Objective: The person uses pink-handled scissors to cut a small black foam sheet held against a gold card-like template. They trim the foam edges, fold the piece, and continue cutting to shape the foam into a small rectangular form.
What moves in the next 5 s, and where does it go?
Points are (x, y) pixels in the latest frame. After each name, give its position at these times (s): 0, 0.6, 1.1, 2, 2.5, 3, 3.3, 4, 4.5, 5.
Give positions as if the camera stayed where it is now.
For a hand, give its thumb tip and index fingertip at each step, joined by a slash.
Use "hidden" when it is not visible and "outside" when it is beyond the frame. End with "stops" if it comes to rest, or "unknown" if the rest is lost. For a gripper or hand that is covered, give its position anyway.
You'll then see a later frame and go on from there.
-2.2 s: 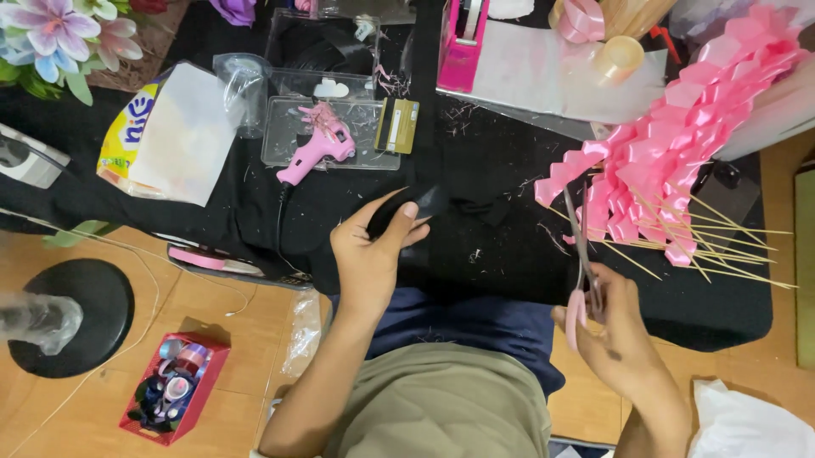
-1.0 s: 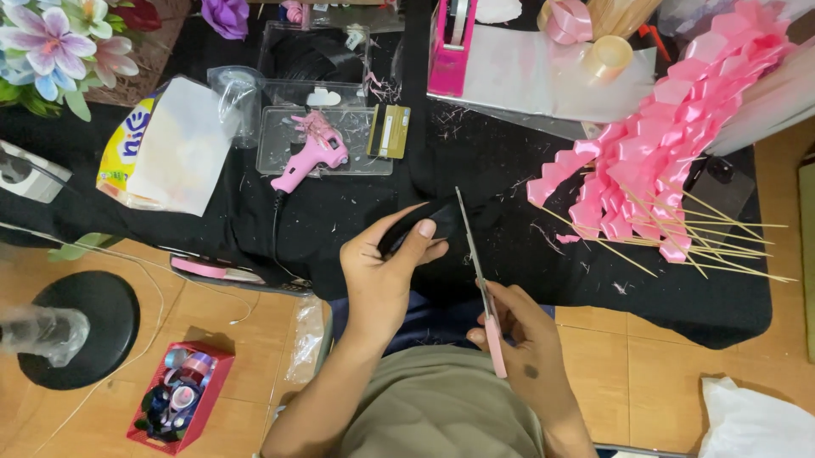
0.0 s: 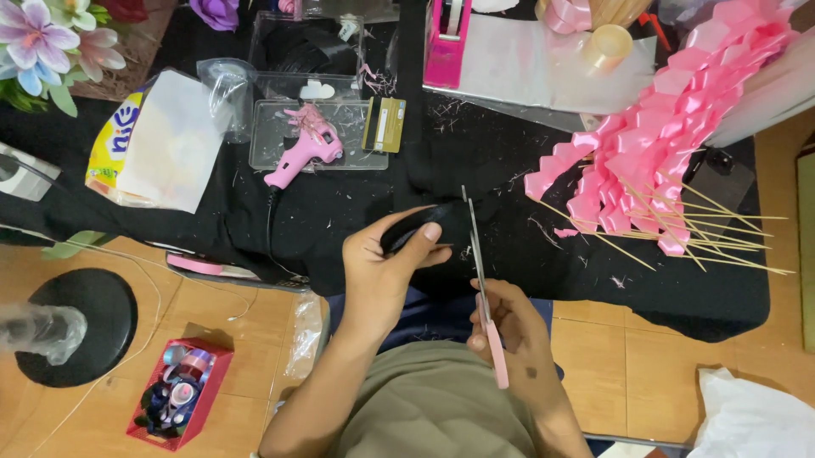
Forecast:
pink-handled scissors: (483, 286) (547, 260) (495, 263) (500, 219) (503, 247) stops
stack of black ribbon pieces: (427, 225) (372, 204) (439, 232) (405, 162) (421, 159) (433, 156) (450, 136) (467, 209) (467, 207) (454, 209)
left hand: (435, 227)/(436, 214) (381, 204)/(377, 189) (450, 233)/(452, 218) (409, 155)/(416, 149) (461, 141)/(448, 124) (419, 172)/(409, 144) (440, 137)/(418, 109) (466, 158)/(489, 174) (474, 184)/(484, 189) (457, 226)/(444, 145)
right hand: (469, 335)/(474, 285) (542, 298)/(559, 273) (471, 319)/(480, 279) (519, 280)/(505, 249) (499, 171)/(510, 164) (449, 176)/(452, 152) (449, 156)/(461, 120) (548, 183)/(497, 156) (490, 213)/(490, 178) (453, 216)/(438, 191)

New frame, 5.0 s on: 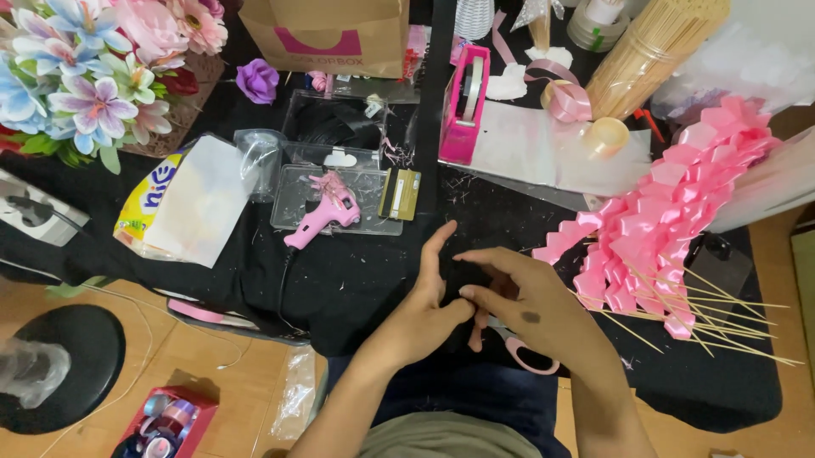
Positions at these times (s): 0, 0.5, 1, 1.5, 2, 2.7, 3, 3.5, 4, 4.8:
stack of black ribbon pieces: (463, 282) (463, 288) (462, 328) (441, 334) (441, 322) (414, 291) (395, 292) (400, 288) (405, 295) (392, 267)
left hand: (466, 300)/(456, 220) (494, 317)/(508, 321) (471, 312)/(480, 272) (441, 299)/(436, 289) (416, 276)/(412, 263) (382, 262)/(383, 267) (323, 263)/(373, 250) (397, 259)/(384, 235) (344, 247)/(382, 242) (395, 253)/(381, 223)
right hand: (463, 290)/(449, 264) (484, 282)/(468, 251) (476, 317)/(486, 231) (477, 275)/(474, 244) (432, 299)/(443, 274) (430, 283)/(433, 254) (409, 276)/(419, 272) (406, 284)/(424, 253) (401, 338)/(404, 303) (388, 290)/(391, 279)

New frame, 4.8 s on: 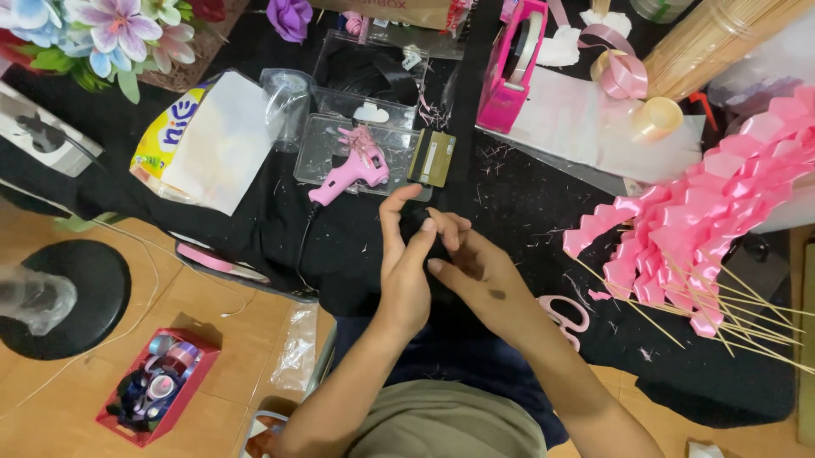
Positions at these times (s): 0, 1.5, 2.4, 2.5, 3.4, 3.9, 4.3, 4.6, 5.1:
stack of black ribbon pieces: (425, 235) outside (271, 10) (282, 22) (352, 33) (352, 43) (377, 71) stops
folded black ribbon piece: hidden hidden hidden hidden hidden hidden hidden (483, 224) (456, 239)
left hand: (431, 221)/(418, 188) (293, 38)/(292, 37) (265, 31)/(263, 31) (276, 40)/(272, 36) (335, 60)/(337, 59) (347, 76)/(332, 54) (419, 130)/(417, 109) (471, 240)/(457, 190) (485, 243)/(478, 242)
right hand: (420, 260)/(423, 248) (349, 57)/(348, 59) (350, 91)/(349, 71) (346, 83)/(345, 55) (354, 64)/(363, 40) (378, 56)/(380, 75) (465, 217)/(469, 188) (491, 239)/(493, 212) (553, 335)/(540, 300)

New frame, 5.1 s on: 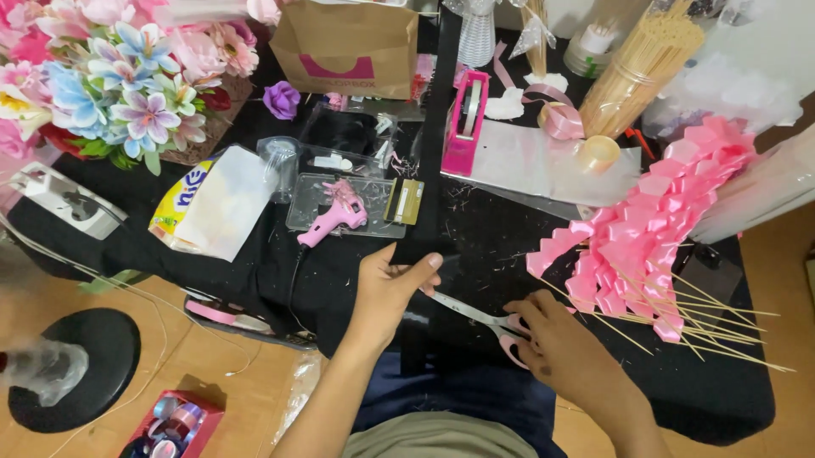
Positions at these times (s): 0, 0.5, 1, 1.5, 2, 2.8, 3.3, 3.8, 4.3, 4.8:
pink-handled scissors: (494, 323) (528, 340) (490, 344) (484, 343) (484, 352) (487, 341) (502, 304) (500, 287) stops
folded black ribbon piece: (414, 258) (410, 261) (434, 274) (427, 272) (430, 270) (424, 267) (328, 132) hidden hidden hidden
long black ribbon strip: (432, 184) (432, 184) (432, 184) (432, 184) (432, 184) (432, 184) (432, 184) (432, 184) (432, 184) (440, 273)
left hand: (438, 259)/(434, 260) (429, 255)/(420, 255) (457, 275)/(440, 272) (451, 276)/(434, 265) (449, 272)/(434, 265) (447, 270)/(431, 258) (331, 154)/(324, 134) (332, 130)/(343, 126) (325, 151)/(328, 154) (419, 200)/(385, 202)
right hand: (518, 344)/(504, 313) (536, 369)/(525, 339) (469, 372)/(473, 333) (462, 374)/(468, 332) (462, 372)/(462, 335) (461, 367)/(470, 331) (496, 314)/(501, 297) (479, 288)/(486, 244) (435, 289)/(424, 272) (434, 400)/(417, 375)

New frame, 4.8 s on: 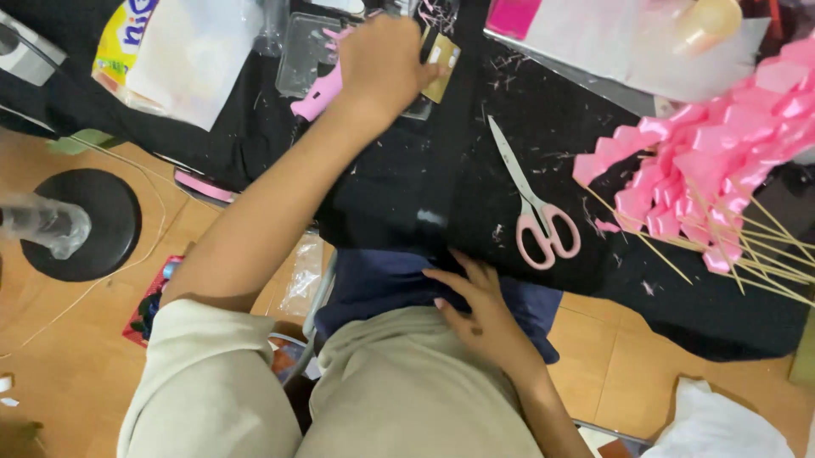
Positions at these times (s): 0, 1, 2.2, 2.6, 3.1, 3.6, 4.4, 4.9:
gold card: (437, 67) (442, 249) (497, 286) (494, 295) (494, 305) (479, 332) (462, 287) (469, 255)
long black ribbon strip: (458, 165) (498, 218) (485, 209) (486, 209) (486, 214) (476, 226) (470, 191) (463, 175)
left hand: (445, 68)/(401, 66) (430, 246)/(443, 210) (479, 277)/(492, 273) (480, 294)/(498, 285) (483, 302)/(503, 286) (468, 366)/(462, 367) (441, 329)/(452, 310) (455, 299)/(466, 289)
right hand: (437, 302)/(422, 275) (548, 362)/(511, 316) (500, 337)/(501, 313) (499, 340)/(497, 313) (502, 345)/(503, 316) (489, 364)/(484, 333) (472, 307)/(456, 293) (487, 282)/(477, 293)

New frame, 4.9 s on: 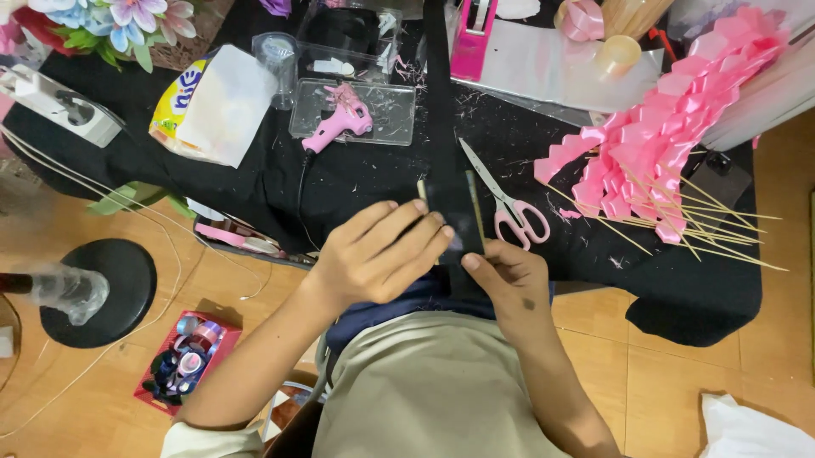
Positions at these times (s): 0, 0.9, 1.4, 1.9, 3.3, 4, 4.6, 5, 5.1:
gold card: (452, 219) (463, 253) (460, 236) (472, 264) (451, 203) (483, 264) (479, 262) stops
left hand: (439, 236)/(449, 233) (441, 241)/(469, 245) (456, 251)/(465, 208) (453, 258)/(476, 259) (434, 218)/(445, 192) (466, 261)/(494, 264) (464, 257)/(501, 255) (456, 268)/(464, 194) (459, 269)/(457, 209)
right hand: (476, 259)/(469, 270) (475, 288)/(457, 261) (463, 273)/(461, 254) (501, 271)/(456, 249) (446, 275)/(440, 263) (489, 299)/(465, 272) (490, 287)/(471, 264) (480, 305)/(483, 238) (472, 300)/(478, 247)

